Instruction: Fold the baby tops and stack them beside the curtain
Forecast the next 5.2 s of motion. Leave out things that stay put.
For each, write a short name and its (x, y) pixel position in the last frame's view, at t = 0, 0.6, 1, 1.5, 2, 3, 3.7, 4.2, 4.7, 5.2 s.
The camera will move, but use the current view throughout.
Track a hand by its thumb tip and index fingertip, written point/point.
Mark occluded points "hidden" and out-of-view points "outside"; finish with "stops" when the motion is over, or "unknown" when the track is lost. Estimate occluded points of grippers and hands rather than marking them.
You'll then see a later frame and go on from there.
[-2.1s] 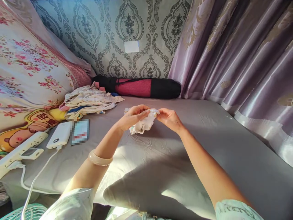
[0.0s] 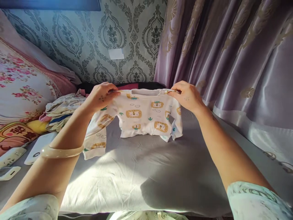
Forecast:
white lion-print baby top: (144, 113) (144, 98) (146, 100) (146, 103) (149, 126) (147, 133) (147, 130) (146, 130) (147, 128) (147, 127)
left hand: (118, 90)/(116, 90) (122, 79)/(120, 80) (124, 81)/(123, 83) (122, 83)/(123, 84) unknown
right hand: (169, 89)/(170, 89) (167, 75)/(167, 78) (168, 79)/(168, 82) (166, 84)/(168, 88) (171, 90)/(174, 95) (157, 113)/(159, 113) (154, 110)/(154, 110) (153, 111)/(153, 110) (178, 121)/(180, 122) (181, 125)/(179, 122)

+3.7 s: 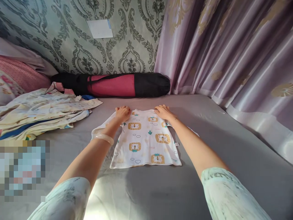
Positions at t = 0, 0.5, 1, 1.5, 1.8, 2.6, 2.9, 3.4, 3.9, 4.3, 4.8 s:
left hand: (131, 111)/(130, 112) (134, 111)/(132, 111) (151, 116)/(154, 114) (164, 120)/(164, 115) (166, 122)/(165, 115) (165, 122)/(165, 117) (163, 123)/(164, 117) (166, 122)/(166, 117) (166, 123)/(166, 117) (166, 123)/(165, 117) (164, 122)/(164, 115)
right hand: (155, 111)/(155, 110) (153, 111)/(153, 110) (186, 127)/(189, 128) (190, 133)/(188, 127) (207, 130)/(197, 124) (172, 114)/(172, 115) (170, 114)/(169, 113) (183, 116)/(186, 117) (201, 118)/(202, 116) (202, 118)/(203, 116) (163, 117)/(162, 113)

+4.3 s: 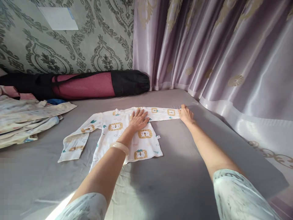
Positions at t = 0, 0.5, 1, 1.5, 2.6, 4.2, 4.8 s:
left hand: (148, 118)/(147, 113) (146, 118)/(146, 111) (147, 118)/(146, 112) (160, 152)/(156, 145) (145, 144)/(137, 134) (76, 145)/(68, 148) (46, 133)/(49, 122)
right hand: (180, 110)/(181, 108) (144, 113)/(144, 109) (171, 112)/(170, 108) (152, 121)/(150, 121) (141, 126)/(141, 119) (100, 118)/(107, 113) (101, 119)/(107, 113)

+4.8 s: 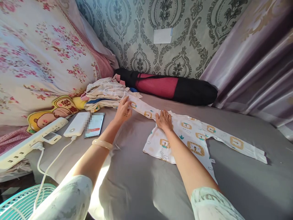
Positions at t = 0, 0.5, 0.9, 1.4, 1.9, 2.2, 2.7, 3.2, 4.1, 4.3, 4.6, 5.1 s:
left hand: (129, 109)/(132, 103) (127, 113)/(127, 112) (145, 113)/(147, 111) (139, 109)/(140, 108) (139, 106)/(141, 106) (138, 106)/(139, 105) (139, 113)/(139, 109) (152, 121)/(155, 121) (150, 117)/(154, 112) (164, 127)/(166, 122) (165, 130)/(163, 122) (167, 131)/(165, 122)
right hand: (157, 114)/(161, 111) (157, 114)/(160, 111) (156, 115)/(159, 111) (156, 114)/(159, 110) (149, 118)/(147, 118) (149, 116)/(148, 119) (154, 115)/(156, 111) (158, 124)/(156, 124) (161, 138)/(156, 137) (185, 134)/(186, 127) (186, 135)/(192, 128) (182, 122)/(187, 117)

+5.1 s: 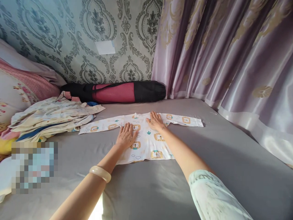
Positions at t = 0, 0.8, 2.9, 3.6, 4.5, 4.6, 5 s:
left hand: (136, 132)/(133, 125) (136, 142)/(133, 133) (147, 131)/(147, 133) (165, 120)/(165, 117) (168, 124)/(166, 115) (162, 120)/(160, 113) (136, 117)/(135, 116)
right hand: (147, 119)/(151, 113) (156, 128)/(160, 121) (195, 109)/(198, 110) (197, 103)/(195, 99) (178, 97)/(173, 95) (174, 99)/(169, 96) (153, 109)/(151, 107)

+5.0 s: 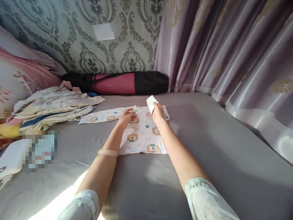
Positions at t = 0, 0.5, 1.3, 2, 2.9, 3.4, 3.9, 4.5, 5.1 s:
left hand: (135, 110)/(134, 109) (139, 113)/(138, 111) (129, 114)/(130, 106) (128, 117)/(130, 108) (136, 115)/(132, 111) (128, 116)/(131, 112) (123, 113)/(125, 110) (125, 116)/(129, 109) (131, 118)/(136, 115)
right hand: (153, 102)/(151, 99) (144, 110)/(141, 108) (158, 109)/(156, 104) (151, 113)/(154, 108) (151, 110)/(157, 106) (142, 112)/(146, 108) (132, 112)/(134, 106) (128, 109)/(131, 105) (143, 108)/(146, 104)

